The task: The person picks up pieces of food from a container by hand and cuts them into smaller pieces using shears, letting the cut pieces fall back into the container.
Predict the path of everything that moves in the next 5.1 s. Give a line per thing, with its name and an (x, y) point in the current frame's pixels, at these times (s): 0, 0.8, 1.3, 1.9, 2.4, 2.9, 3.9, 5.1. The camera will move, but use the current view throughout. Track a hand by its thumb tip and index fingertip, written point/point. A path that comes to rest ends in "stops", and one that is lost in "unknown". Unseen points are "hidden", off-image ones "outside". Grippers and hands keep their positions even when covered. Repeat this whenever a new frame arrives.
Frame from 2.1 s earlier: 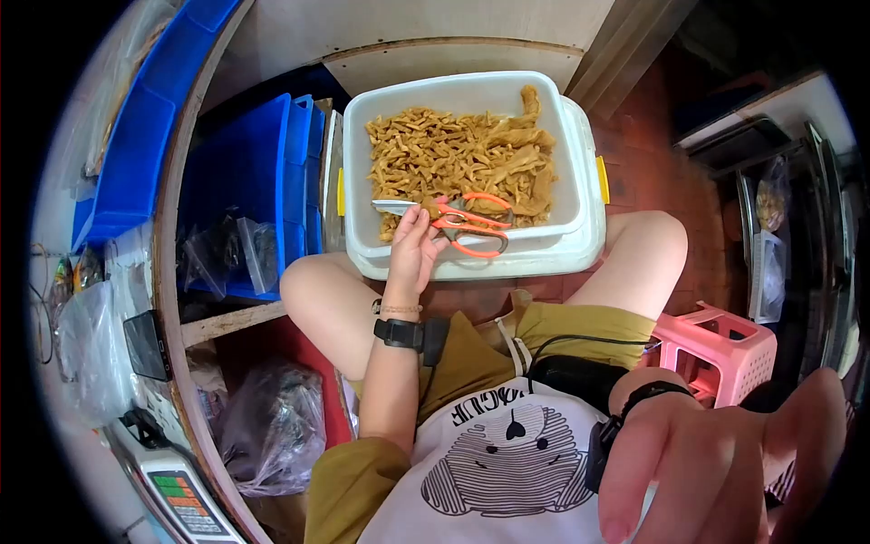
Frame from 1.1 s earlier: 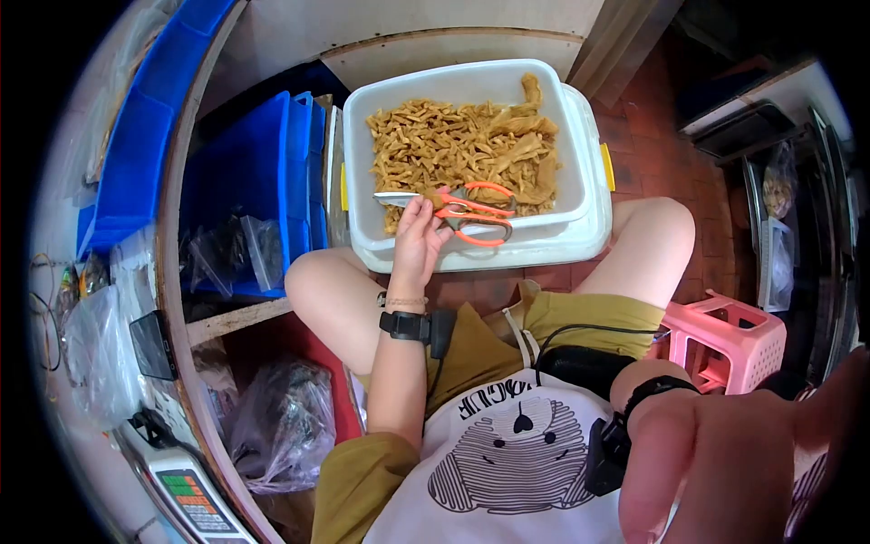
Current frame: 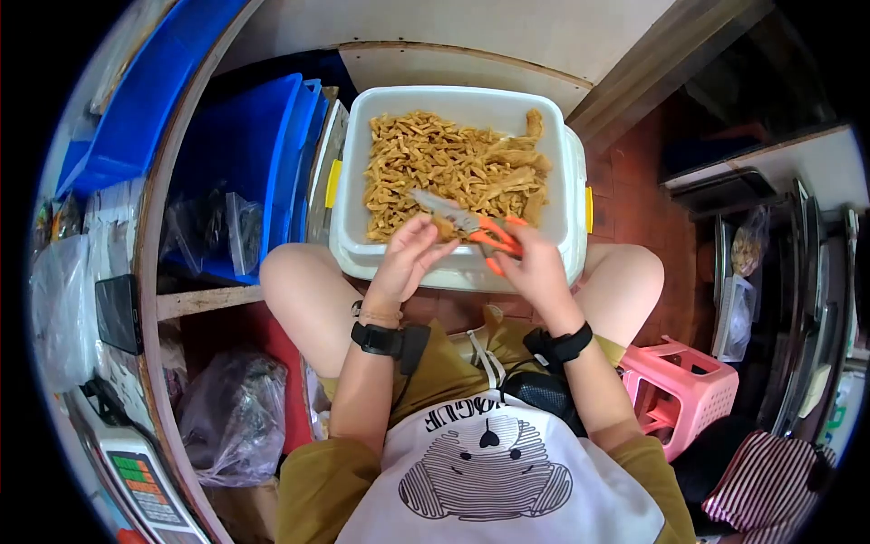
orange-handled shears: (476, 226) (474, 251) (475, 259) stops
small golden-brown food piece: (442, 227) (421, 213) (433, 226) (416, 224) (421, 227) (425, 229) (430, 221) (415, 219)
left hand: (429, 223)/(442, 218) (417, 213)/(422, 209) (434, 230)/(432, 231) (423, 221)/(419, 219) (424, 217)/(427, 222) (422, 216)/(426, 228) (426, 216)/(429, 224) (411, 212)/(412, 227)
right hand: (494, 254)/(507, 229) (476, 283)/(504, 271) (463, 284)/(484, 276) (467, 286)/(498, 279) (466, 283)/(481, 282) (460, 283)/(492, 286) (463, 285)/(479, 276) (464, 285)/(494, 285)

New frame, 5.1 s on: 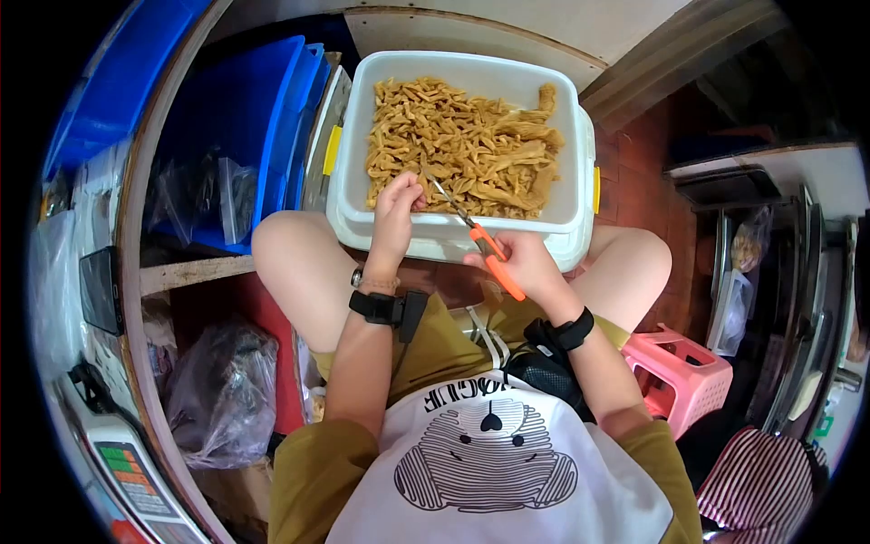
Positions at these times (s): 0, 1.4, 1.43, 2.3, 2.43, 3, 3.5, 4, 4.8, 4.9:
orange-handled shears: (476, 231) (576, 197) (575, 193) (490, 219) (492, 221) (509, 206) (517, 152) (539, 154) (525, 166) (521, 170)
long golden-brown food strip: hidden (500, 156) (502, 147) (409, 160) (403, 173) (436, 184) (468, 206) (473, 206) (470, 214) (472, 216)
left hand: (418, 178)/(418, 194) (404, 161)/(412, 172) (407, 162)/(414, 171) (413, 168)/(415, 150) (406, 167)/(404, 146) (442, 181)/(430, 196) (477, 212)/(463, 207) (475, 213)/(465, 203) (465, 215)/(465, 214) (460, 210)/(464, 215)
right hand: (471, 259)/(501, 260) (591, 230)/(610, 211) (591, 229)/(608, 210) (512, 251)/(527, 225) (509, 252)/(530, 227) (503, 242)/(530, 226) (484, 189)/(498, 184) (490, 185)/(506, 182) (492, 204)/(497, 191) (493, 204)/(496, 194)

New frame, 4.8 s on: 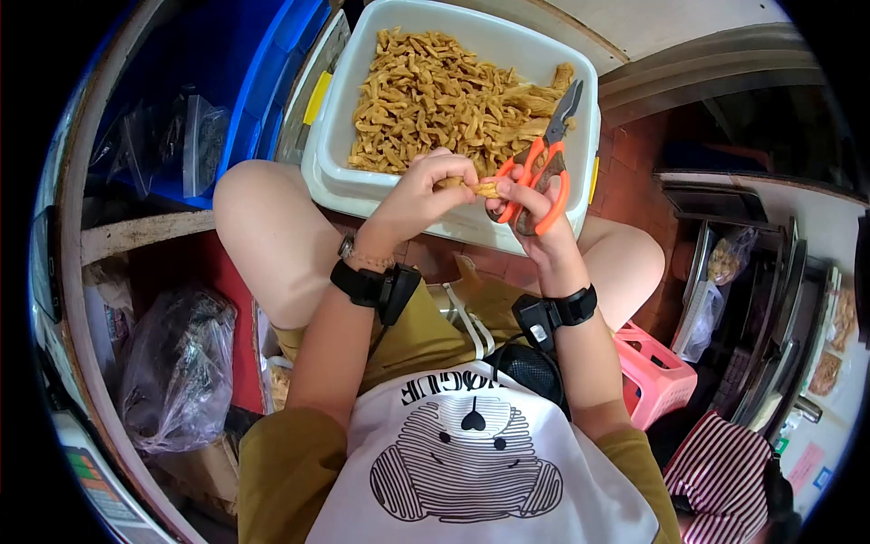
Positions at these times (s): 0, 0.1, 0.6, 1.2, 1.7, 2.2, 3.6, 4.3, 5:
orange-handled shears: (548, 144) (541, 148) (570, 145) (543, 146) (547, 166) (508, 196) (502, 204) (490, 204) (492, 208)
long golden-brown food strip: (476, 188) (478, 190) (473, 178) (482, 184) (443, 136) (449, 153) (448, 154) (446, 138) (440, 141)
left hand: (470, 188)/(469, 186) (466, 181)/(469, 187) (490, 187)/(480, 180) (481, 190)/(475, 184) (449, 137)/(453, 141) (465, 153)/(457, 154) (459, 153)/(453, 151) (443, 142)/(436, 145) (436, 143)/(442, 148)
right hand: (504, 180)/(509, 166) (504, 180)/(507, 169) (508, 179)/(526, 166) (506, 175)/(515, 171) (532, 194)/(550, 200) (499, 242)/(528, 217) (486, 248)/(526, 234) (476, 247)/(523, 241) (478, 252)/(519, 238)

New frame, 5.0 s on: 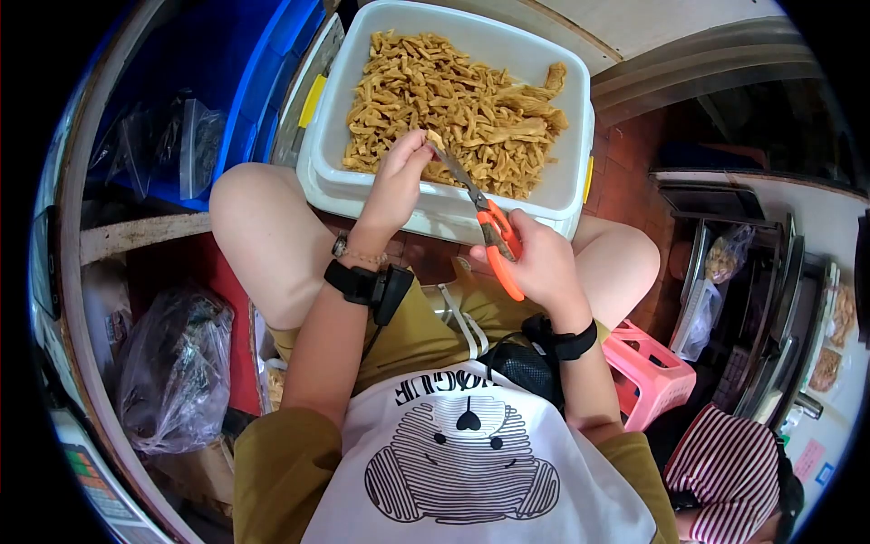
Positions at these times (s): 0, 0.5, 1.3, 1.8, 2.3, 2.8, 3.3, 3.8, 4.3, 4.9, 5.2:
orange-handled shears: (484, 207) (482, 200) (495, 195) (487, 205) (483, 207) (481, 206) (486, 206) (482, 204) (488, 198) (500, 188) (502, 192)
long golden-brown food strip: (432, 141) (444, 147) (430, 143) (412, 149) (417, 151) (417, 151) (421, 157) (415, 160) (414, 148) (413, 115) (413, 115)
left hand: (428, 143)/(434, 148) (443, 152)/(443, 154) (429, 142)/(429, 144) (411, 126)/(417, 123) (437, 143)/(440, 138) (434, 144)/(441, 139) (443, 150)/(444, 144) (445, 156)/(442, 149) (414, 133)/(417, 126) outside outside
right hand: (470, 250)/(512, 236) (466, 242)/(509, 229) (483, 233)/(514, 231) (484, 247)/(520, 237) (476, 250)/(519, 240) (477, 244)/(519, 234) (498, 244)/(525, 231) (488, 239)/(520, 222) (482, 235)/(517, 230) (494, 222)/(525, 231) (495, 225)/(525, 232)

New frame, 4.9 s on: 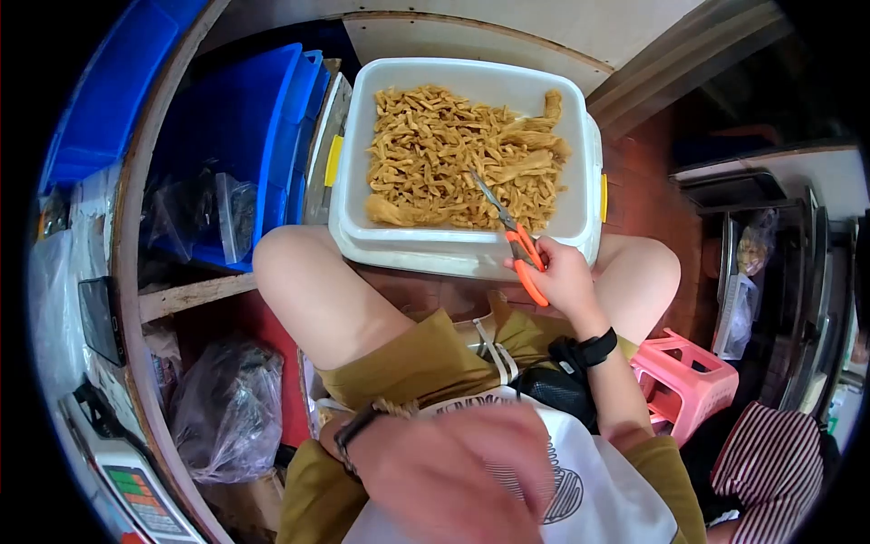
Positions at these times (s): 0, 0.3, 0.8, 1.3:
orange-handled shears: (511, 227) (513, 230) (517, 228) (534, 227)
long golden-brown food strip: (393, 212) (393, 212) (422, 196) (434, 190)
left hand: outside outside (422, 202)/(417, 178) (446, 186)/(429, 174)
right hand: (509, 260)/(540, 263) (510, 263)/(540, 264) (515, 263)/(544, 266) (527, 254)/(552, 265)

